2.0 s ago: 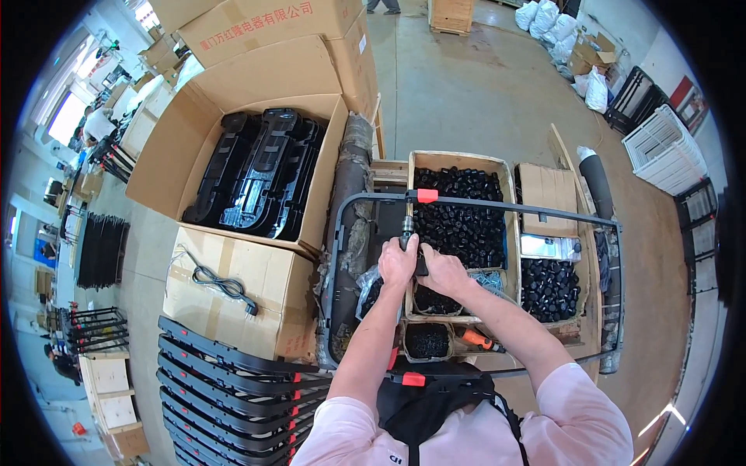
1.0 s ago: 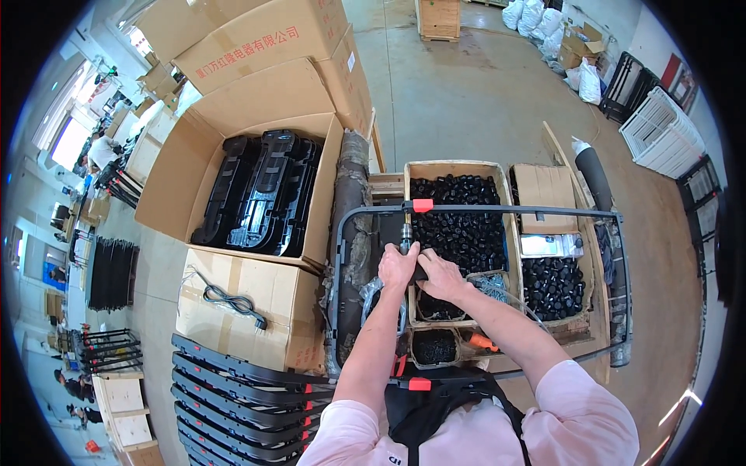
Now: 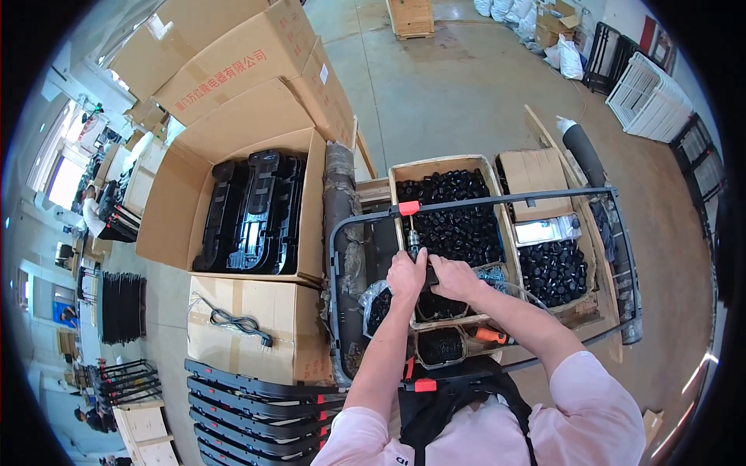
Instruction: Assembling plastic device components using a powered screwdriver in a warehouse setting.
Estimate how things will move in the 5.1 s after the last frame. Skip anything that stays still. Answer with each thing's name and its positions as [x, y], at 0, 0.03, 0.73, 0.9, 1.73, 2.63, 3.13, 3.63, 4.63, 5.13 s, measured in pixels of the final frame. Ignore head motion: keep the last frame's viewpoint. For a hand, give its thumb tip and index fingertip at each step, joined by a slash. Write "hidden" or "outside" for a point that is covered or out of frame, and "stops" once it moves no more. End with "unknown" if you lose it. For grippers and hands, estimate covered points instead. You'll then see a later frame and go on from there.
black power drill: [418, 257] [418, 258] [417, 250] [420, 246] [419, 254] [423, 410] [421, 402] [419, 395] [416, 399] [429, 402]
left hand: [424, 251]/[406, 261] [424, 250]/[406, 260] [425, 243]/[405, 250] [427, 241]/[406, 246] [429, 251]/[409, 256] [426, 407]/[427, 410] [423, 401]/[418, 404] [422, 396]/[414, 399] [420, 400]/[414, 402] [435, 403]/[430, 406]
right hand: [434, 289]/[436, 263] [434, 289]/[436, 263] [434, 281]/[434, 246] [434, 279]/[432, 251] [435, 289]/[433, 269] [445, 434]/[437, 412] [432, 433]/[432, 410] [430, 429]/[430, 401] [427, 431]/[426, 415] [442, 433]/[445, 417]

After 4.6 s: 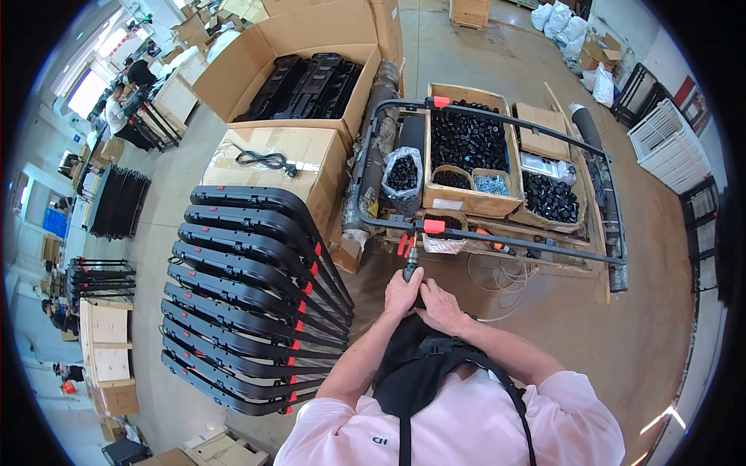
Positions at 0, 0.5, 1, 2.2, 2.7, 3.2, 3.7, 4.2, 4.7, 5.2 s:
black power drill: [413, 276] [427, 281] [426, 280] [427, 275] [423, 293] [548, 289] [555, 259] [566, 265] stops
black threaded knob: hidden hidden hidden hidden hidden hidden hidden hidden [544, 186] [588, 147]
left hand: [419, 270]/[409, 280] [434, 275]/[426, 285] [434, 273]/[425, 283] [436, 270]/[425, 279] [433, 291]/[427, 299] [522, 244]/[521, 243] [516, 221]/[511, 212] [520, 220]/[520, 211] [547, 189]/[544, 183] [589, 148]/[590, 143]
right hand: [419, 310]/[422, 289] [435, 315]/[441, 294] [436, 314]/[442, 287] [436, 312]/[439, 291] [438, 327]/[439, 308] [540, 307]/[550, 299] [551, 273]/[561, 261] [579, 255]/[576, 257] [544, 226]/[542, 228] [586, 226]/[584, 222]

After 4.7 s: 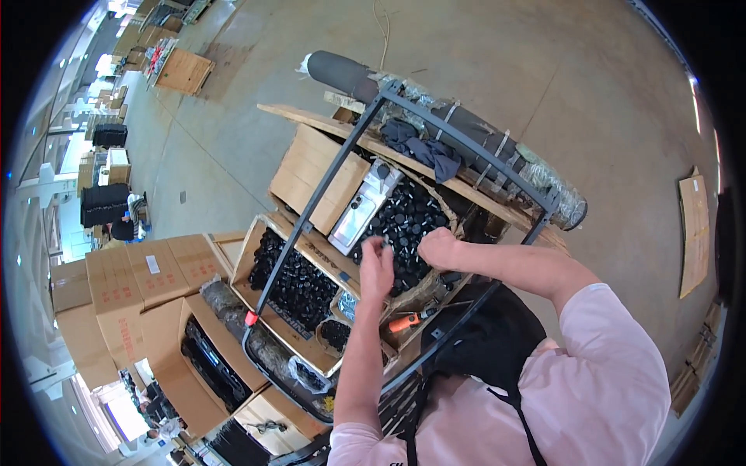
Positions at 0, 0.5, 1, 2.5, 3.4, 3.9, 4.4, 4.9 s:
black threaded knob: [377, 242] [363, 96] [378, 91] [342, 105] [336, 112] [347, 100] [340, 99] [340, 99]
black threaded knob: hidden [451, 249] [527, 240] [541, 212] [543, 217] [548, 217] [549, 218] [538, 217]
left hand: [381, 250]/[372, 242] [355, 110]/[349, 99] [365, 109]/[369, 93] [361, 98]/[359, 89] [368, 100]/[365, 90] [368, 98]/[364, 82] [356, 101]/[334, 88] [310, 110]/[290, 112]
right hand: [424, 260]/[426, 258] [454, 259]/[449, 247] [529, 252]/[524, 237] [537, 219]/[552, 213] [560, 226]/[561, 221] [564, 239]/[568, 229] [545, 217]/[561, 219] [538, 218]/[554, 219]

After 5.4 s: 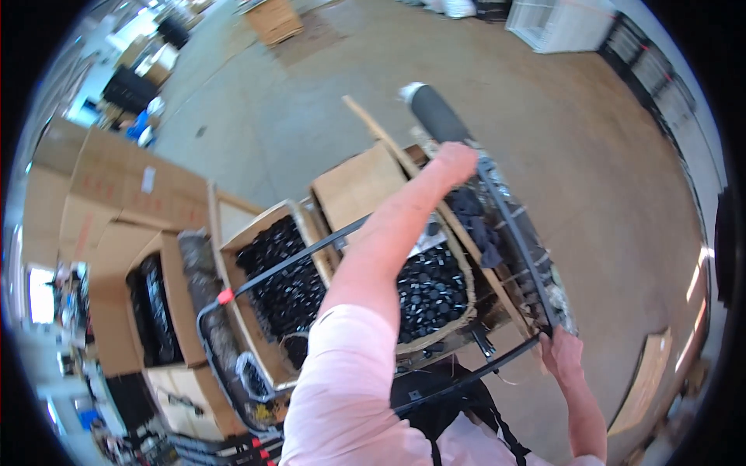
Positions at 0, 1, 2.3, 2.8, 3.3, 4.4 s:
black power cord: [184, 403] [180, 411] outside outside outside outside
left hand: [470, 175]/[462, 166] [175, 398]/[181, 407] [237, 444]/[253, 444] outside outside [280, 460]/[285, 454]
right hand: [542, 337]/[554, 337] [537, 340]/[556, 339] [149, 405]/[160, 415] outside outside outside

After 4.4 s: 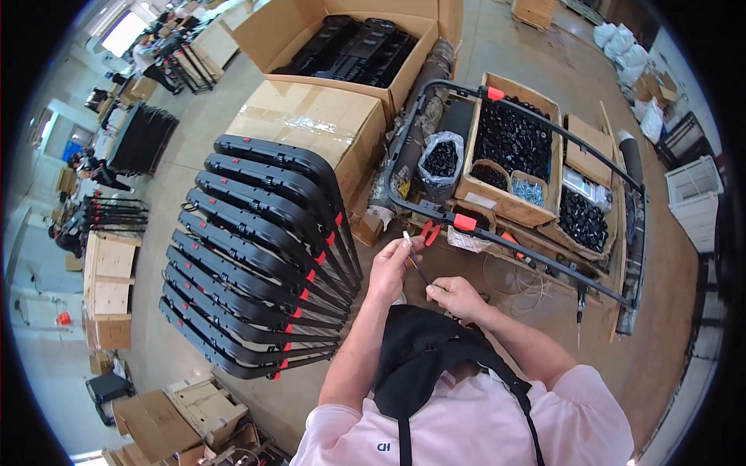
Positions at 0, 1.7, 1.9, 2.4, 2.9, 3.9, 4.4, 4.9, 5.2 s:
black power cord: [427, 283] [408, 258] [405, 253] [404, 251] [406, 260] [407, 214] [406, 198] [406, 201] [410, 204]
left hand: [406, 242]/[416, 241] [412, 221]/[415, 228] [410, 222]/[412, 230] [401, 223]/[404, 226] [400, 284]/[402, 283] [394, 245]/[401, 246] [404, 227]/[408, 232] stops
right hand: [430, 288]/[433, 299] [410, 261]/[405, 274] [407, 261]/[402, 273] [403, 261]/[397, 273] [408, 234]/[397, 242] [432, 153]/[426, 155] [406, 167]/[408, 181] [420, 174]/[421, 179] [451, 158]/[454, 157]

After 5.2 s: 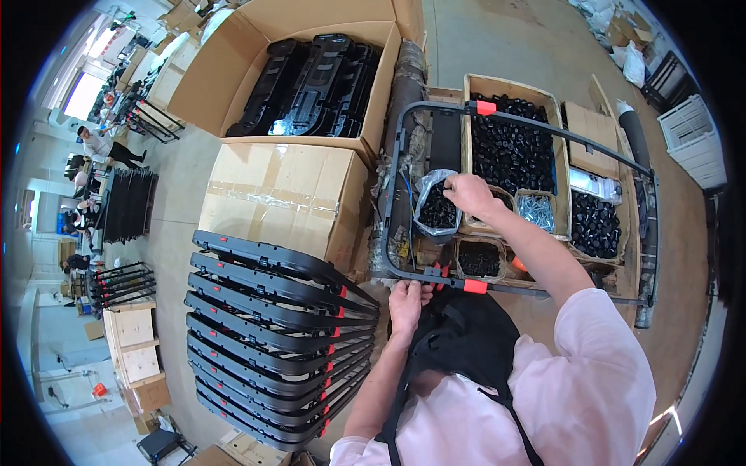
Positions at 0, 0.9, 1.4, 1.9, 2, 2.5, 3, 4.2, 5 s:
black power cord: [411, 256] [411, 257] [415, 257] [424, 309] [425, 313] [428, 312] [420, 276] [400, 283] [409, 288]
small black cord clip: hidden hidden [451, 256] [442, 278] [435, 277] [435, 278] hidden hidden [412, 286]
left hand: [413, 280]/[419, 285] [418, 276]/[425, 279] [424, 271]/[428, 274] [425, 270]/[424, 274] [424, 271]/[424, 277] [426, 269]/[426, 277] [425, 274]/[425, 278] [404, 285]/[412, 287] [414, 287]/[418, 292]
right hand: [446, 195]/[449, 191] [450, 190]/[450, 182] [458, 262]/[456, 253] [448, 272]/[443, 274] [438, 269]/[432, 272] [433, 267]/[429, 269] [421, 277]/[417, 272] [406, 287]/[405, 279] [413, 289]/[407, 285]

